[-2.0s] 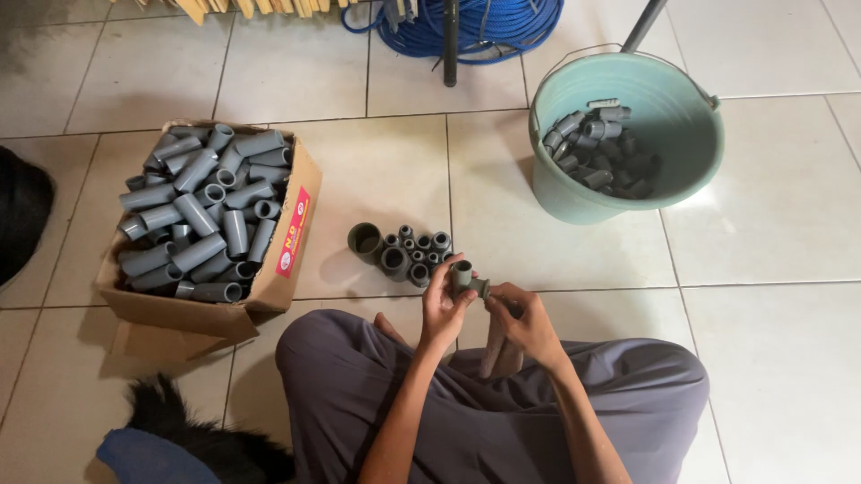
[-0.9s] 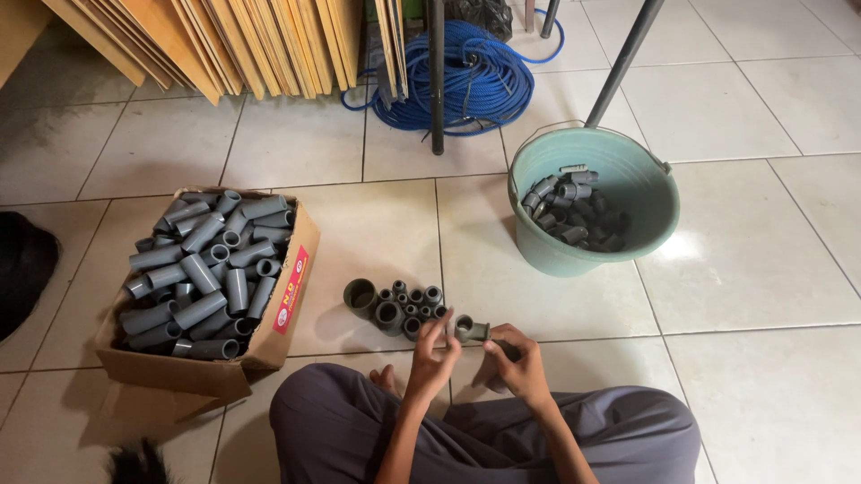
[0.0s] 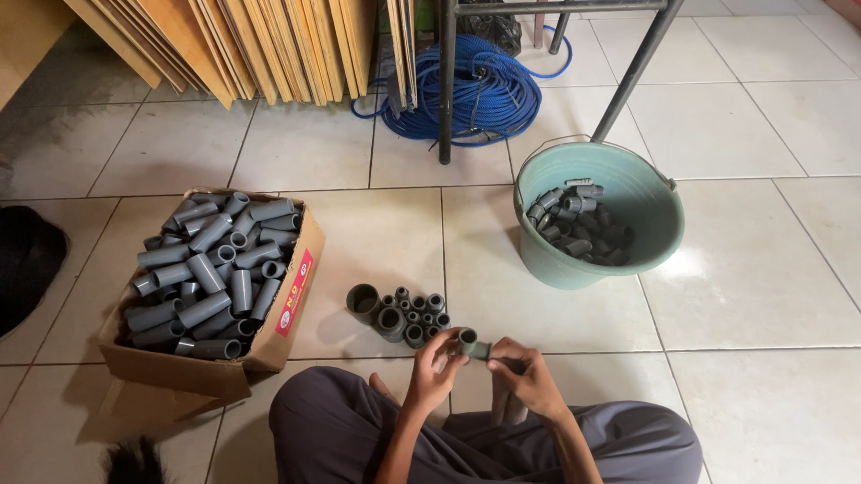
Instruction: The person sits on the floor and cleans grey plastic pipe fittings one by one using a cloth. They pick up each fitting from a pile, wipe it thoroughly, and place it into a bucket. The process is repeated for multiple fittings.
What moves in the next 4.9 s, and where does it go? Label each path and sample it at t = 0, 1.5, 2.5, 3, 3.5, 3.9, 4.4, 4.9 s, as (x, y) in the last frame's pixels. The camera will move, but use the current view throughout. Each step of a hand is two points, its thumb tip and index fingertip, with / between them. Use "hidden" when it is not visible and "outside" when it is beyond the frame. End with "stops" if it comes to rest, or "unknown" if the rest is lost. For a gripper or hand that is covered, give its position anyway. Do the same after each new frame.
brownish-grey cloth: (507, 394) (499, 372) (502, 370) (511, 370) (512, 368) (509, 376) (512, 381) (517, 373)
right hand: (487, 362)/(483, 361) (491, 348)/(489, 347) (486, 351)/(484, 342) (496, 347)/(490, 346) (491, 349)/(488, 348) (483, 360)/(479, 360) (488, 352)/(488, 351) (493, 360)/(489, 355)

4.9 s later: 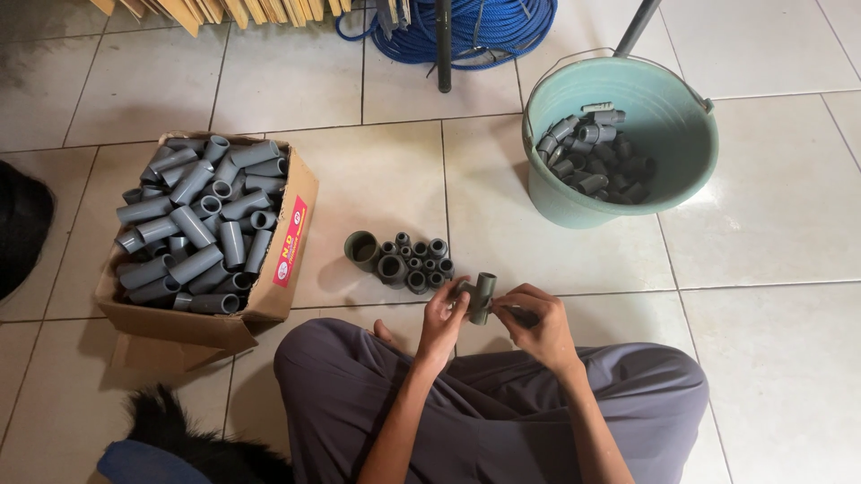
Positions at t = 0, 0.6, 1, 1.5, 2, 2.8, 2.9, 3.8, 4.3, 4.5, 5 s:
grey plastic tee fitting: (480, 296) (482, 293) (478, 286) (463, 279) (466, 283) (463, 279) (465, 279) (454, 286) (451, 285) (461, 283) (474, 291)
brownish-grey cloth: (521, 321) (514, 323) (505, 324) (511, 320) (501, 323) (490, 333) (496, 317) (484, 328) (490, 358) (512, 341) (516, 328)
left hand: (468, 291)/(469, 276) (471, 297)/(464, 280) (471, 298)/(458, 279) (452, 281)/(449, 282) (465, 292)/(466, 286) (463, 289)/(470, 281) (463, 290)/(469, 283) (461, 286)/(460, 285) (449, 290)/(452, 266) (460, 292)/(460, 261) (477, 306)/(463, 276)
right hand: (496, 309)/(491, 304) (494, 306)/(487, 308) (489, 313)/(484, 311) (486, 310)/(484, 306) (494, 296)/(494, 294) (483, 295)/(479, 286) (485, 296)/(478, 292) (474, 314)/(465, 316) (481, 322)/(473, 323) (509, 297)/(496, 294) (501, 302)/(493, 302)

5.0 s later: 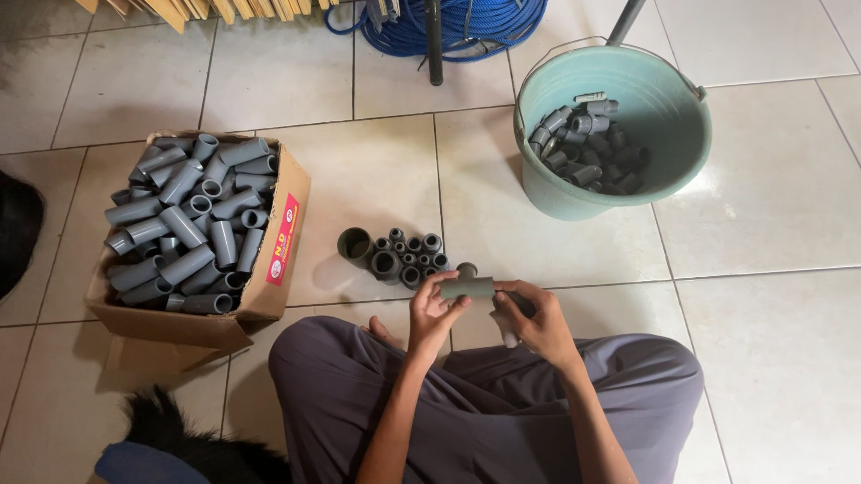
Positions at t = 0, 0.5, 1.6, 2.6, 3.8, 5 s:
grey plastic tee fitting: (467, 285) (444, 286) (469, 294) (407, 226) (379, 223) (371, 249)
brownish-grey cloth: (509, 321) (479, 342) (496, 316) (541, 303) (527, 295) (493, 306)
left hand: (471, 300)/(456, 271) (448, 288)/(429, 271) (461, 291)/(462, 265) (412, 231)/(393, 201) (373, 223)/(393, 212) (425, 141)/(460, 103)
right hand: (493, 296)/(485, 296) (463, 310)/(452, 311) (471, 299)/(470, 292) (542, 265)/(546, 263) (524, 267)/(524, 266) (487, 277)/(489, 282)

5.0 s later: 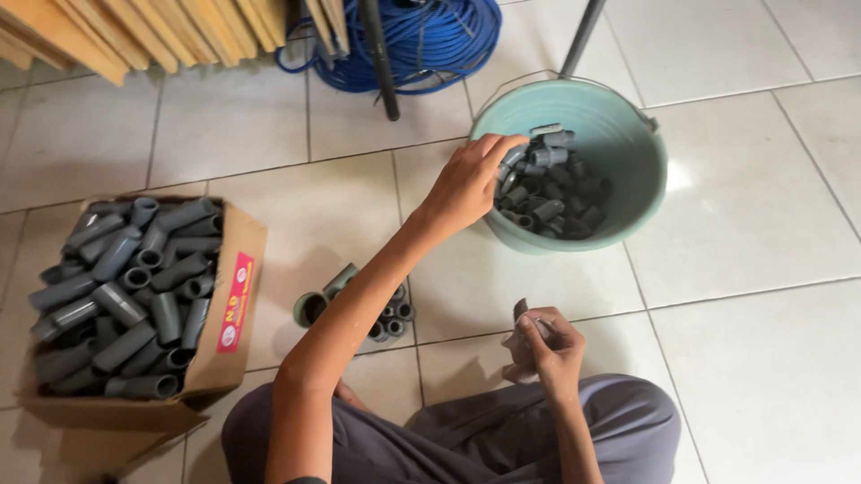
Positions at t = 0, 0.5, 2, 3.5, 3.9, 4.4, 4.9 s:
grey threaded pipe adapter: (549, 157) (534, 163) (498, 332) (500, 330) (502, 333) (505, 338) (511, 342)
brownish-grey cloth: (525, 350) (501, 367) (513, 370) (518, 373) (512, 384) (516, 382) (522, 375)
left hand: (481, 174)/(525, 144) (524, 189)/(523, 149) (497, 342)/(490, 309) (504, 347)/(498, 305) stops
right hand: (523, 319)/(524, 324) (498, 342)/(497, 348) (508, 351)/(510, 344) (508, 356)/(508, 344) (518, 349)/(513, 350) (523, 346)/(518, 341) (524, 347)/(522, 343)

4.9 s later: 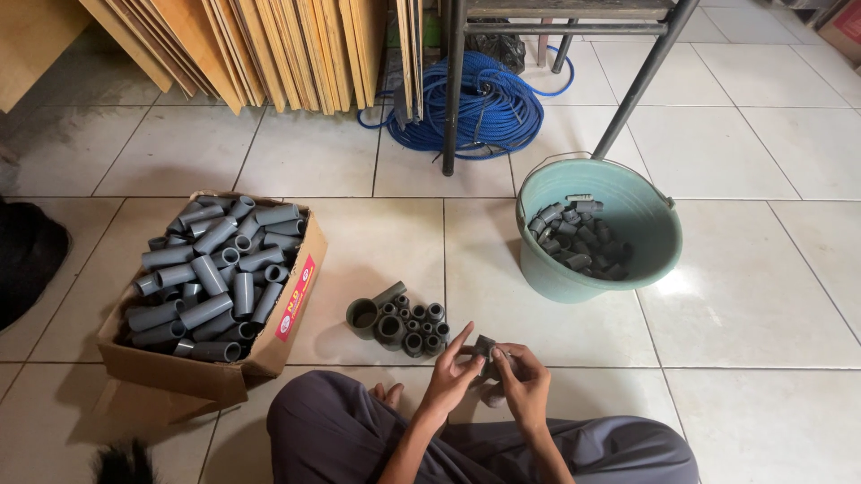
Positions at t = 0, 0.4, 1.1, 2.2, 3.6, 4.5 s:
left hand: (482, 359)/(474, 324) (487, 365)/(483, 352) (484, 360)/(481, 345) (482, 357)/(483, 341) (486, 355)/(483, 346) (480, 353)/(478, 341)

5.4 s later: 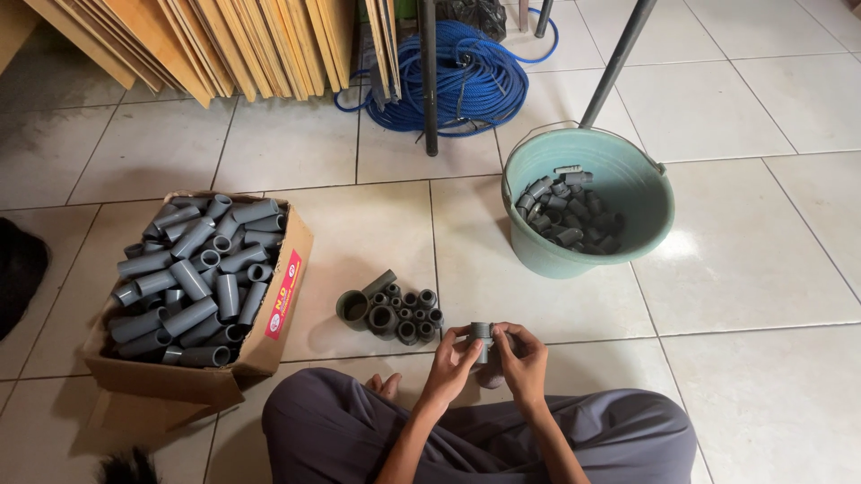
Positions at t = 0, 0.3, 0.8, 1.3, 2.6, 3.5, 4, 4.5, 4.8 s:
grey threaded pipe adapter: (480, 339) (470, 331) (460, 329) (469, 329) (470, 326) (470, 322) (467, 322) (471, 324) (478, 326)
left hand: (479, 343)/(480, 332) (463, 332)/(470, 321) (455, 332)/(460, 329) (471, 337)/(468, 340) (466, 335)/(469, 325) (471, 338)/(466, 321) (463, 334)/(466, 323) (468, 335)/(465, 320) (472, 338)/(467, 319)
right hand: (495, 329)/(492, 332) (481, 341)/(481, 333) (471, 346)/(470, 345) (480, 339)/(481, 338) (482, 342)/(479, 346) (481, 343)/(479, 341) (476, 341)/(479, 337) (477, 343)/(477, 342) (492, 332)/(490, 334)

